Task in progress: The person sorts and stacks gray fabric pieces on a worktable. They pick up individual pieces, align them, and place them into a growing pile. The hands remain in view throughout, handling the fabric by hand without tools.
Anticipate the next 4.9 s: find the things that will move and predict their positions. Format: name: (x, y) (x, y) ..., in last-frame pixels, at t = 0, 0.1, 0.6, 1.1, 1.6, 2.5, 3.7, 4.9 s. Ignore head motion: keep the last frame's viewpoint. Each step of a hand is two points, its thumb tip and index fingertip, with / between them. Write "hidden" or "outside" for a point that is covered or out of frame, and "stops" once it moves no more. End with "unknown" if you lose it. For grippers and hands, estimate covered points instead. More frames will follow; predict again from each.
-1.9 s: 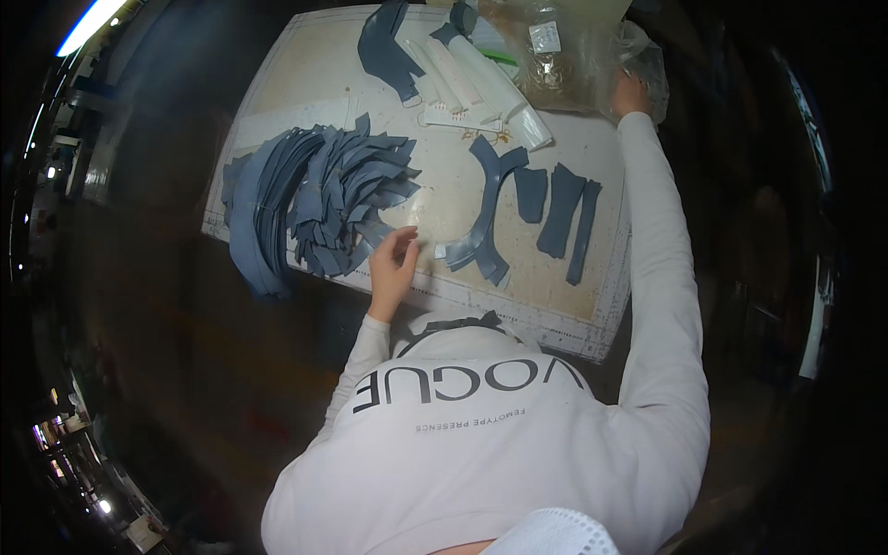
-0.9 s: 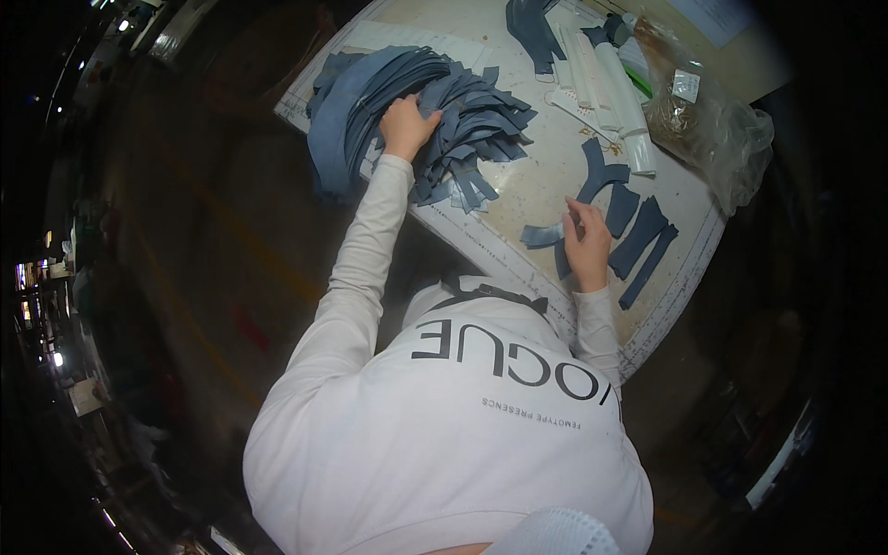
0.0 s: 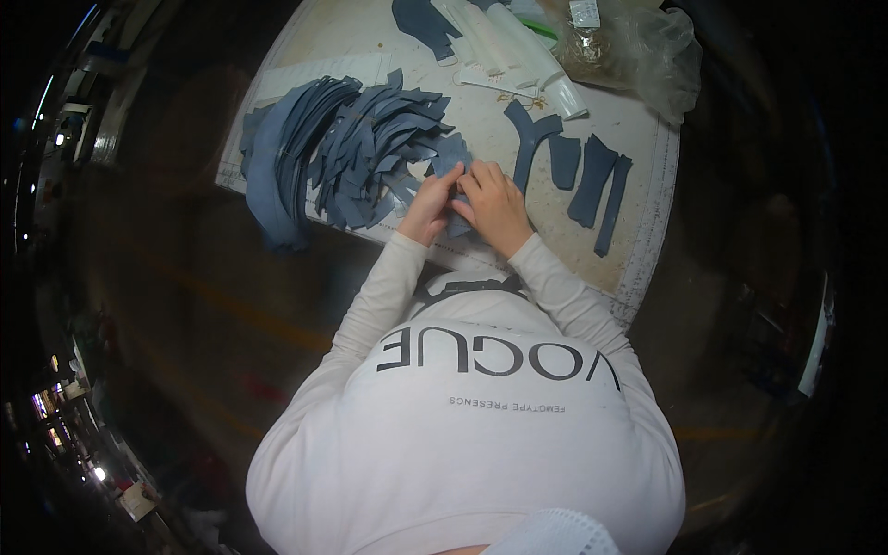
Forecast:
gray flared fabric panel: (454, 173) (454, 175) (414, 143) (433, 160) (465, 176) (461, 179) (468, 175) (451, 181)
left hand: (459, 164)/(469, 171) (460, 166)/(470, 173) (391, 109)/(409, 110) (432, 138)/(424, 130) (452, 199)/(441, 188) (424, 147)/(476, 149) (424, 183)/(435, 169) (452, 182)/(451, 170)
right hand: (458, 206)/(461, 182) (458, 208)/(461, 186) (464, 205)/(467, 193) (527, 133)/(524, 128) (521, 104)/(520, 99) (464, 180)/(472, 143) (477, 177)/(477, 165) (484, 173)/(486, 156)

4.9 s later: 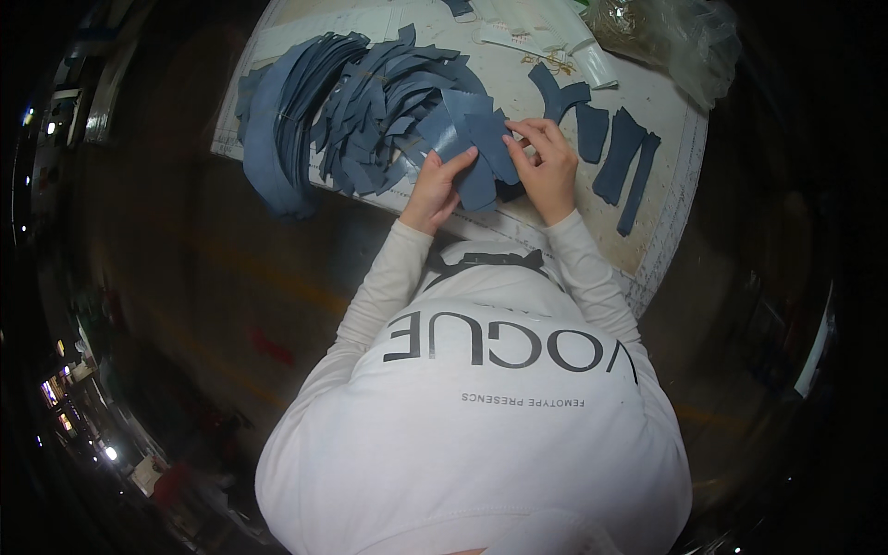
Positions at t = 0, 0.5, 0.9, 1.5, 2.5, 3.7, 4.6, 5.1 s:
gray flared fabric panel: (470, 146) (484, 146) (488, 146) (519, 150) (515, 140) (617, 155) stops
short gray fabric panel: (493, 143) (505, 151) (560, 130) (592, 132) stops
left hand: (473, 148)/(472, 134) (486, 146)/(486, 133) (491, 148)/(490, 131) (516, 159)/(516, 143) (508, 142)/(510, 124) (470, 123)/(480, 114) (478, 145)/(466, 140) (458, 151)/(448, 145)
right hand: (509, 140)/(512, 122) (509, 153)/(522, 134) (568, 135)/(575, 127) (549, 156)/(556, 148) (543, 138)/(548, 132) (623, 156)/(636, 148) (518, 152)/(525, 128) (485, 140)/(498, 103)

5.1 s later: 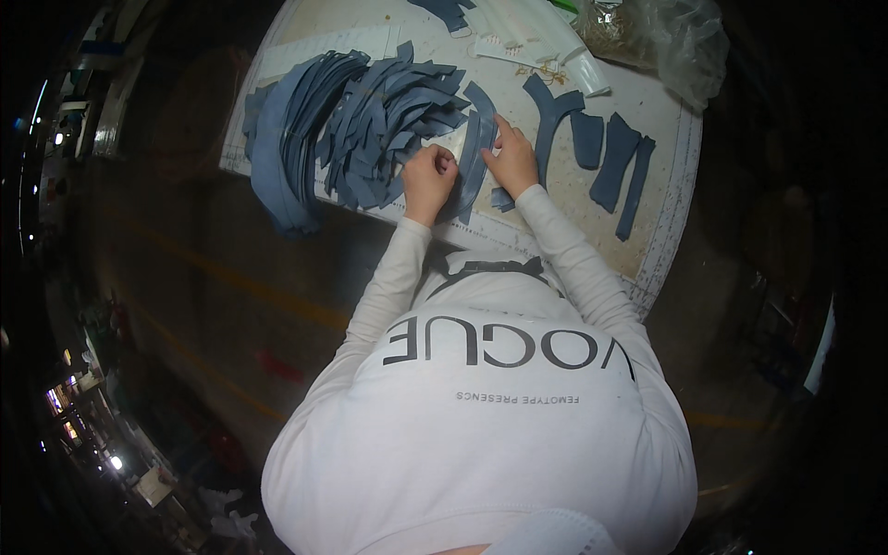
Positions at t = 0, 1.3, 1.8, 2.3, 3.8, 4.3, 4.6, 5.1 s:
narrow gray fabric strip: (472, 155) (513, 156) (502, 166) (485, 166) (643, 181) (637, 184) stops
narrow gray fabric strip: hidden (448, 148) (479, 173) (483, 172) (638, 181) stops
curved gray fabric strip: (481, 144) (481, 144) (481, 144) (481, 144) (481, 144) (472, 167) (430, 147) (510, 127)
left hand: (457, 164)/(448, 158) (449, 134)/(439, 140) (475, 158)/(470, 141) (476, 145)/(480, 143) (451, 189)/(442, 173) (444, 202)/(431, 190) (363, 138)/(356, 137) (458, 79)/(456, 64)
right hand: (483, 152)/(495, 116) (507, 154)/(509, 142) (500, 158)/(498, 136) (488, 152)/(490, 136) (626, 186)/(646, 163) (472, 171)/(460, 149) (491, 174)/(494, 161) (503, 194)/(503, 173)

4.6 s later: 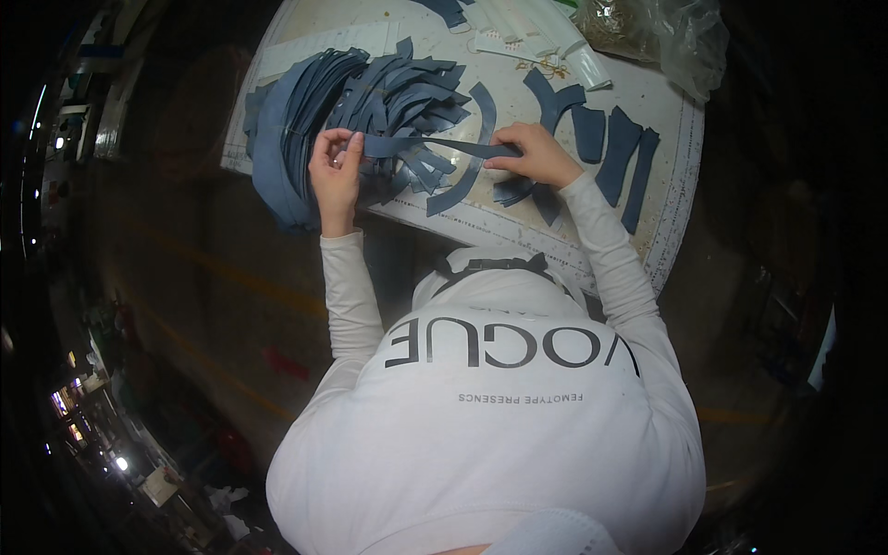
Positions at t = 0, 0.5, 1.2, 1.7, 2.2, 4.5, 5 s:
curved gray fabric strip: (430, 142) (509, 121) (495, 136) (478, 146) (494, 99) (543, 128) (543, 128)
curved gray fabric strip: (479, 155) (479, 155) (472, 150) (466, 150) (486, 99) (546, 128) (546, 128)
gray flared fabric panel: hidden hidden hidden hidden hidden (365, 85) (451, 126)
left hand: (363, 134)/(356, 133) (457, 74)/(455, 58) (436, 204)/(421, 192) (455, 202)/(449, 195) (441, 83)/(482, 80) (371, 96)/(344, 87) (430, 91)/(474, 94)
right hand: (493, 168)/(496, 156) (506, 189)/(505, 167) (495, 181)/(494, 155) (472, 214)/(463, 190) (500, 105)/(507, 92) (521, 143)/(515, 128) (458, 132)/(458, 97)

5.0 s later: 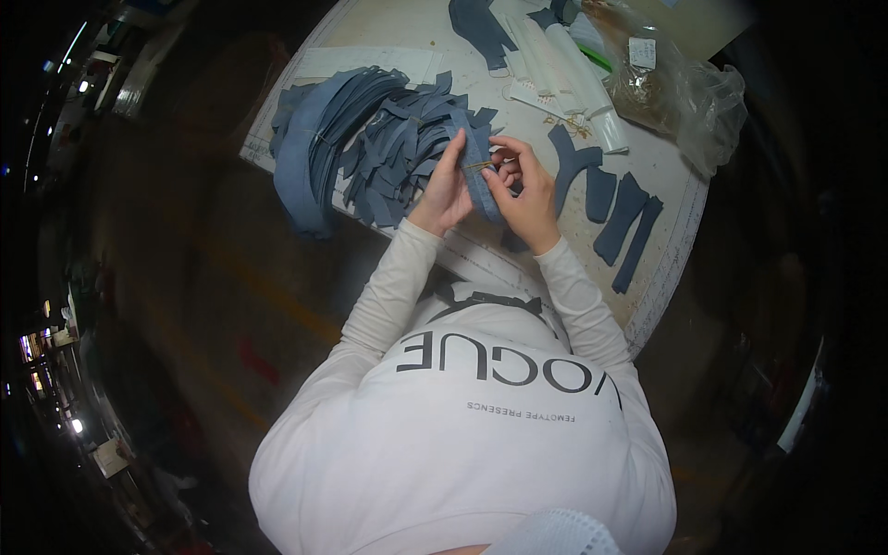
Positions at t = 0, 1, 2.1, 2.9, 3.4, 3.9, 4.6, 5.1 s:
gray flared fabric panel: (479, 169) (442, 145) (489, 176) (480, 197) (485, 179) (512, 193) (598, 180) (631, 215)
gray flared fabric panel: hidden hidden hidden hidden hidden hidden (528, 185) (566, 203)
short gray fabric panel: hidden hidden hidden (472, 192) (432, 178) (489, 170) (496, 169) (531, 183)
left hand: (466, 132)/(506, 144) (450, 102)/(470, 113) (478, 187)/(469, 166) (473, 185)/(476, 176) (425, 171)/(440, 168) (502, 189)/(516, 185) (509, 182)/(528, 178) (539, 191)/(547, 189)
right hand: (484, 176)/(491, 144) (523, 164)/(512, 152) (498, 186)/(506, 176) (494, 183)/(493, 173) (489, 169)/(499, 154) (522, 182)/(543, 140) (611, 184)/(614, 179) (568, 193)/(579, 180)

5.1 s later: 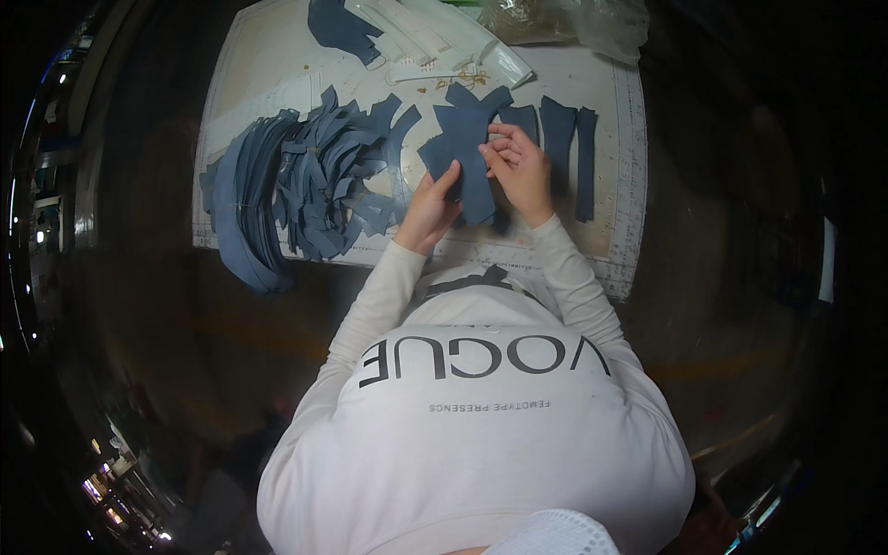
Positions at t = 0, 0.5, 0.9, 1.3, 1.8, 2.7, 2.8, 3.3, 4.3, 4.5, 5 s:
gray flared fabric panel: (470, 164) (557, 145) stops
short gray fabric panel: (440, 157) (482, 163) (470, 162) (491, 160) (478, 164) (511, 135) stops
narrow gray fabric strip: (418, 232) (418, 232) (418, 232) (418, 232) (418, 232) (418, 232) (418, 232) (426, 221) (412, 190) (421, 206) (422, 196)
narrow gray fabric strip: hidden hidden hidden hidden hidden (430, 184) (431, 186) (359, 198) (392, 189) (396, 194) (428, 192)
left hand: (452, 160)/(462, 154) (473, 163)/(487, 161) (464, 171)/(461, 160) (473, 167)/(473, 161) (460, 181)/(462, 165) (433, 226)/(416, 222) (432, 232)/(416, 229) (352, 197)/(349, 192) (367, 168)/(362, 166) (380, 183)/(375, 177) (405, 153)/(408, 152)
right hand: (482, 148)/(488, 129) (566, 128)/(571, 125) (562, 158)/(572, 145) (508, 152)/(509, 150) (490, 161)/(495, 153) (507, 145)/(512, 117) (493, 163)/(492, 142) (431, 178)/(441, 169) (459, 150)/(450, 138) (450, 183)/(442, 167) (421, 158)/(416, 140)

